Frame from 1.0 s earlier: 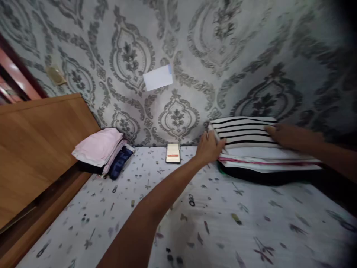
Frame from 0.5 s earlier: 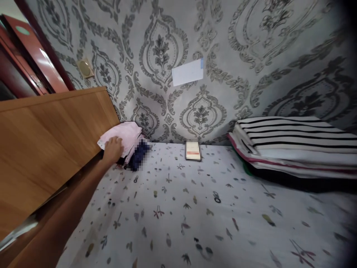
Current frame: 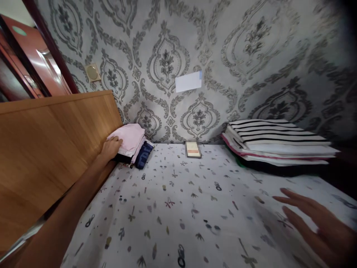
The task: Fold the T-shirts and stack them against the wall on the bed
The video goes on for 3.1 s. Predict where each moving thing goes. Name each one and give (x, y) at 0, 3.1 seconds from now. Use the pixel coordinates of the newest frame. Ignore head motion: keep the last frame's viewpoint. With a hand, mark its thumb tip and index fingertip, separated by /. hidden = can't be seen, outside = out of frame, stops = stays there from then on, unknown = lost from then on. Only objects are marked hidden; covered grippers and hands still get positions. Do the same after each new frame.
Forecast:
pink T-shirt with cartoon print: (128, 138) outside
left hand: (118, 144)/(121, 144) (132, 181)/(136, 181)
right hand: (280, 206)/(270, 199) (321, 173)/(319, 188)

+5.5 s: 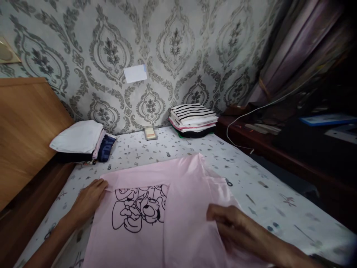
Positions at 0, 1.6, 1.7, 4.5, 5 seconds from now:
pink T-shirt with cartoon print: (165, 212) (161, 195) (164, 194) (184, 212) (186, 215)
left hand: (103, 188)/(107, 191) (109, 157)/(108, 156) (111, 162)/(108, 158) (222, 183)/(225, 188) (226, 179)/(231, 177)

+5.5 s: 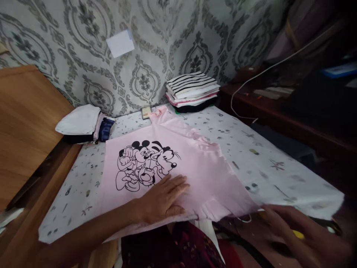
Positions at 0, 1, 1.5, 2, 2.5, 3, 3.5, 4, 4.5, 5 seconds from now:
pink T-shirt with cartoon print: (165, 171) (160, 171) (162, 167) (166, 168) (165, 168) (168, 166) (170, 165) (164, 171) (163, 172) (165, 174)
left hand: (186, 210)/(189, 184) (121, 158)/(116, 151) (117, 156)/(113, 151) (133, 154)/(133, 146) (117, 137)/(117, 134) (157, 111)/(158, 110) (172, 136)/(175, 136) (110, 141)/(112, 137) (110, 141)/(111, 136) (103, 148)/(104, 150)
right hand: (261, 213)/(255, 209) (151, 126)/(148, 125) (172, 125)/(168, 123) (177, 122)/(172, 120) (175, 122)/(171, 121) (175, 121)/(172, 122) (175, 125)/(173, 124) (179, 117)/(186, 125) (175, 108)/(179, 110) (196, 132)/(202, 131)

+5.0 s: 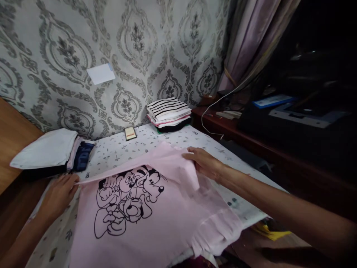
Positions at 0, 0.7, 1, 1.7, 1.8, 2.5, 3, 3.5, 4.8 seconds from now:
pink T-shirt with cartoon print: (153, 205) (153, 207) (154, 205) (158, 204) (158, 204) (160, 204) (159, 204) (161, 205) (164, 208)
left hand: (78, 182)/(79, 184) (89, 193)/(94, 185) (176, 174)/(186, 172) (181, 172)/(185, 175) (182, 173)/(186, 175) (142, 169)/(137, 160) (89, 185)/(89, 179) (86, 185)/(84, 186) (130, 175)/(127, 175)
right hand: (179, 156)/(184, 154) (178, 145)/(173, 144) (171, 146)/(168, 143) (172, 142)/(167, 142) (172, 143)/(168, 142) (158, 156)/(155, 151) (161, 155)/(160, 148) (160, 155)/(160, 148) (165, 150)/(165, 153)

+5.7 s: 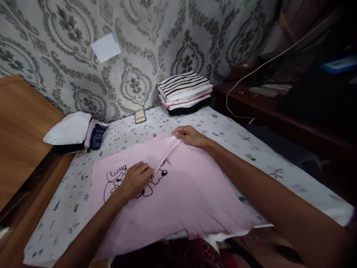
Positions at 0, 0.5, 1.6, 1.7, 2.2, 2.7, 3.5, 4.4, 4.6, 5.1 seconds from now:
pink T-shirt with cartoon print: (165, 192) (165, 190) (165, 190) (165, 190) (164, 190) (164, 191) (162, 190) (159, 191) (159, 189) (162, 180)
left hand: (151, 172)/(153, 175) (133, 151)/(131, 149) (132, 159)/(129, 158) (133, 160)/(129, 159) (131, 160)/(129, 156) (131, 149)/(131, 151) (151, 159)/(142, 148) (150, 160)/(140, 149) (154, 155)/(146, 145) (171, 136)/(180, 131)
right hand: (174, 137)/(172, 135) (175, 137)/(171, 135) (176, 138)/(172, 136) (176, 138)/(172, 136) (176, 139)/(172, 137) (175, 138)/(172, 135) (166, 151)/(161, 140) (177, 135)/(174, 133) (186, 126)/(185, 130) (186, 130)/(184, 131)

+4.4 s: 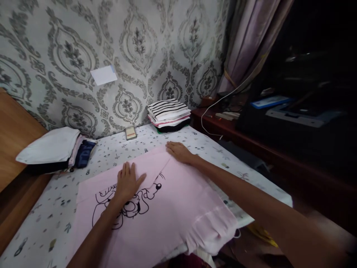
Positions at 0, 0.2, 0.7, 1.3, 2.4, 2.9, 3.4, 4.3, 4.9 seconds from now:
pink T-shirt with cartoon print: (153, 207) (153, 205) (156, 195) (151, 205) (145, 205) (130, 190) (130, 190) (138, 186) (136, 186)
left hand: (144, 174)/(133, 164) (148, 169)/(139, 159) (162, 151)/(169, 147) (159, 160)/(167, 156) outside (83, 215)/(87, 214) (79, 217)/(82, 208) (73, 217)/(73, 207) (100, 234)/(98, 207)
right hand: (167, 150)/(164, 148) (174, 142)/(174, 145) (174, 145)/(173, 146) (219, 173)/(214, 170) unknown

